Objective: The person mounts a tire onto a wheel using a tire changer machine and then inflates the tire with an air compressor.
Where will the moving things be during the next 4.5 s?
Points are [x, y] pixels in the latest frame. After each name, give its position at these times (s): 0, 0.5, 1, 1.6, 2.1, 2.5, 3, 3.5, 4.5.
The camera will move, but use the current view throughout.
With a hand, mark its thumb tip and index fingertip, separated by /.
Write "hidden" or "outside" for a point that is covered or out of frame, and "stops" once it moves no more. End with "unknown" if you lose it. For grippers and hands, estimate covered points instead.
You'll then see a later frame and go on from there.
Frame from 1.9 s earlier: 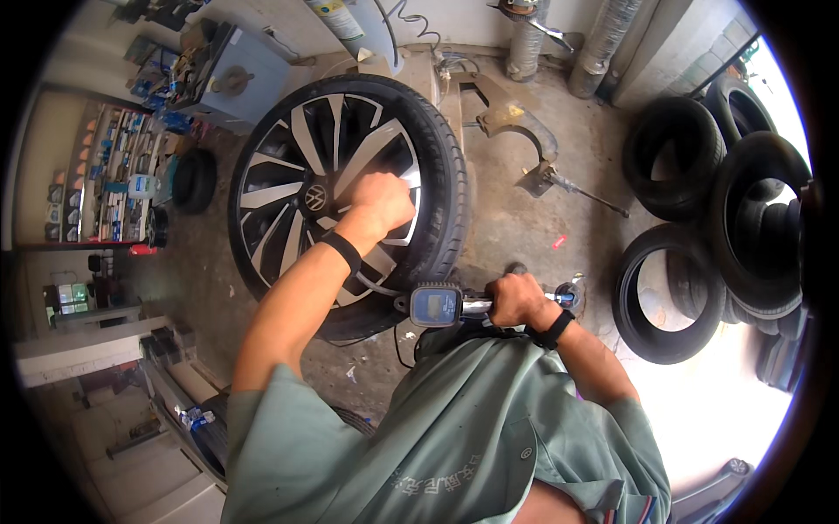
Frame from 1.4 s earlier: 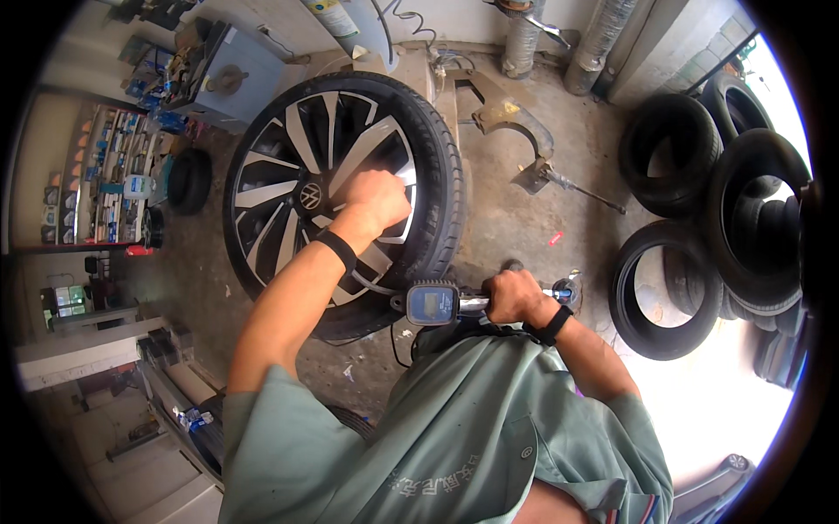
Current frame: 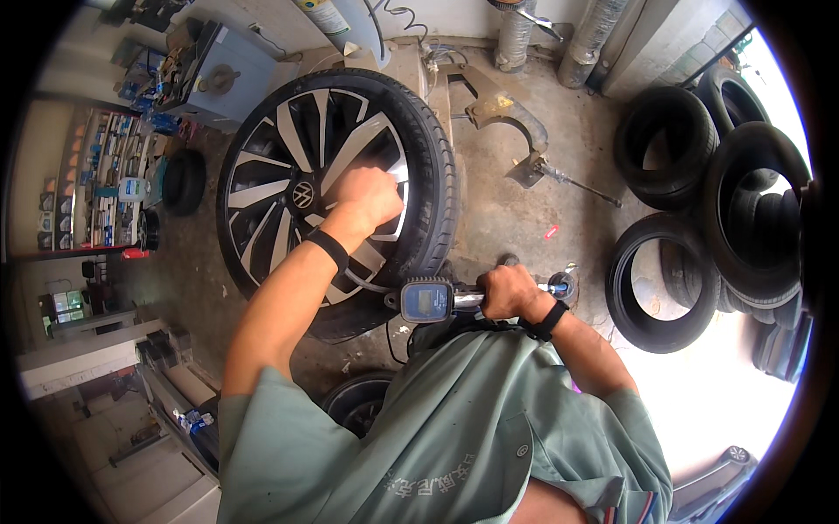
digital tire inflator gauge with hose: [427, 301] [428, 301] [428, 301] [428, 301] [428, 301] [428, 299] [427, 301] [433, 299] [456, 280]
left hand: [386, 197]/[382, 198] [386, 198]/[381, 197] [387, 197]/[381, 196] [388, 195]/[381, 198] [391, 192]/[381, 198] [392, 191]/[381, 197] [389, 190]/[379, 195] [390, 196]/[388, 193] [409, 189]/[403, 183]

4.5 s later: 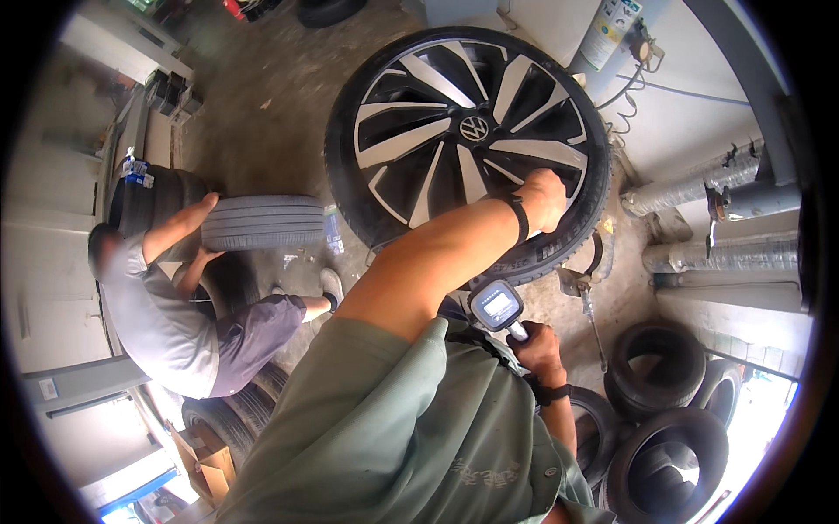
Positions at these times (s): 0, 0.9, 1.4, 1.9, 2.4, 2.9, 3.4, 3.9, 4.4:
digital tire inflator gauge with hose: [497, 305] [483, 303] [482, 303] [482, 303] [481, 304] [476, 303] [476, 301] [481, 302] [474, 303]

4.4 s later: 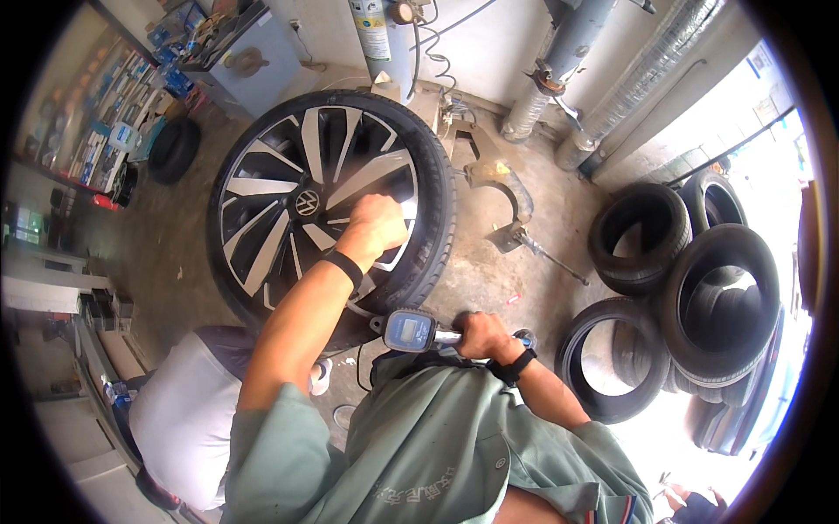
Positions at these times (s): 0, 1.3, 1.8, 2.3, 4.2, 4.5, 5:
digital tire inflator gauge with hose: [410, 331] [383, 301] [383, 304] [377, 302] [382, 323] [384, 325] [394, 329]
left hand: [391, 227]/[388, 224] [381, 210]/[357, 203] [388, 215]/[364, 208] [381, 210]/[359, 203] [380, 215]/[361, 215] [381, 217]/[362, 217] [387, 219]/[371, 221]
right hand: [461, 340]/[458, 335] [429, 327]/[435, 316] [430, 327]/[436, 317] [431, 328]/[436, 317] [443, 339]/[441, 333] [442, 341]/[440, 333] [451, 343]/[452, 340]

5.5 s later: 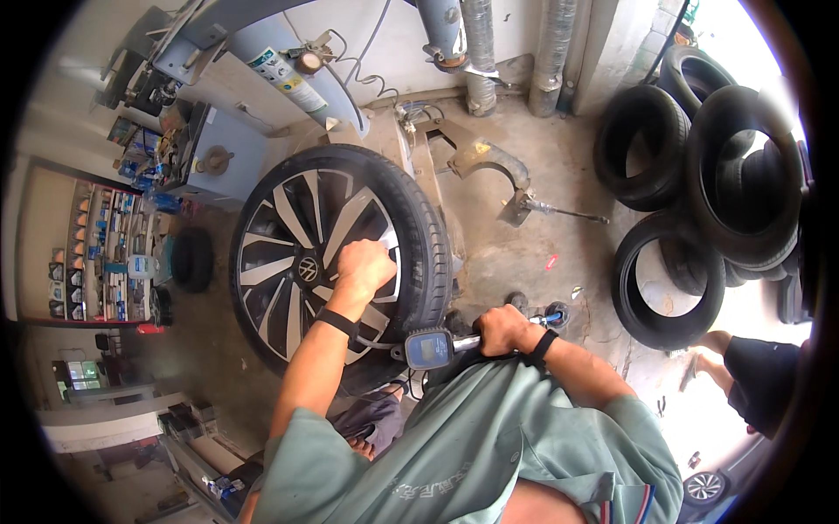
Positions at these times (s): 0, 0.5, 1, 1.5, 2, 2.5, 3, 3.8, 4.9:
digital tire inflator gauge with hose: [430, 348] [423, 350] [440, 353] [425, 350] [424, 347] [427, 349] [427, 350] [427, 350] [660, 234]
left hand: [382, 260]/[378, 259] [379, 258]/[373, 261] [372, 253]/[359, 259] [378, 253]/[370, 256] [379, 250]/[372, 253] [375, 255]/[371, 253] [381, 247]/[370, 253] [380, 247]/[370, 255] [372, 254]/[368, 271]
right hand: [486, 339]/[488, 336] [480, 341]/[485, 337] [478, 344]/[476, 340] [481, 349]/[481, 335] [487, 340]/[486, 329] [484, 342]/[485, 330] [481, 343]/[486, 332] [480, 346]/[486, 334] [626, 261]/[622, 255]

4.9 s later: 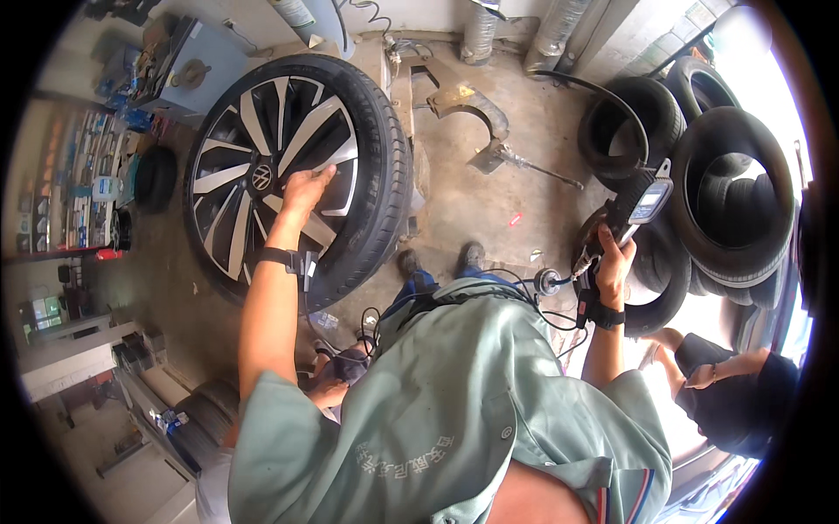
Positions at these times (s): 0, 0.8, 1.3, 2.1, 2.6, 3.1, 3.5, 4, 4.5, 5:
digital tire inflator gauge with hose: [645, 200] [594, 303] [631, 308] [592, 264] stops
red-handled valve core tool: [402, 182] [402, 182] [402, 182] [402, 182] [402, 182] [402, 182] [400, 180] [410, 199] [430, 194] [454, 189]
left hand: [334, 168]/[327, 186] [321, 159]/[311, 178] [284, 162]/[277, 181] [235, 169]/[216, 179] [224, 203]/[210, 212] [258, 200]/[258, 192] [254, 214]/[251, 204] [252, 218]/[249, 208] [267, 201]/[265, 193] [304, 192]/[287, 206]
right hand: [604, 222]/[600, 215] [566, 330]/[564, 339] [600, 320]/[592, 328] [581, 288]/[585, 295] [576, 277]/[580, 280] [404, 194]/[406, 194] [402, 188]/[407, 192] [413, 202]/[412, 200] [391, 193]/[393, 196] [440, 191]/[436, 197]

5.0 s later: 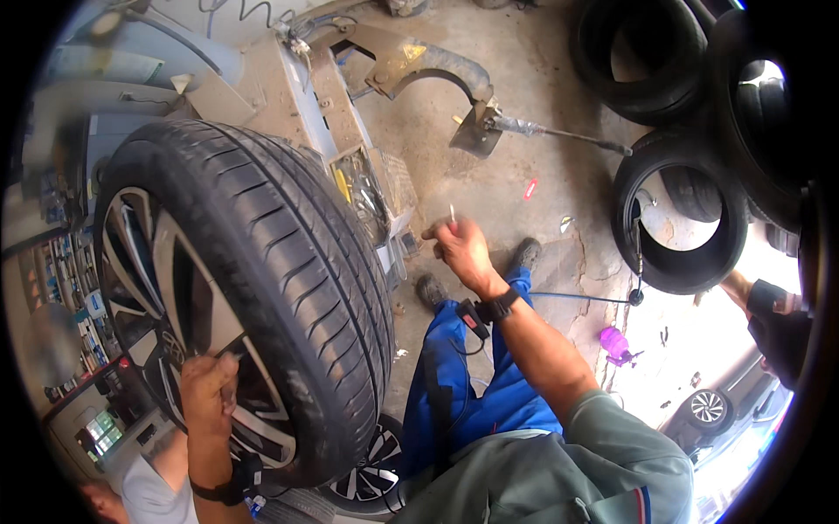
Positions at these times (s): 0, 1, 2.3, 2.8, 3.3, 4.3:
red-handled valve core tool: [454, 220] hidden hidden hidden outside [194, 316]
left hand: [225, 356]/[217, 383] outside outside outside [219, 476]/[202, 466] [255, 292]/[243, 274]
right hand: [434, 225]/[431, 234] outside unknown

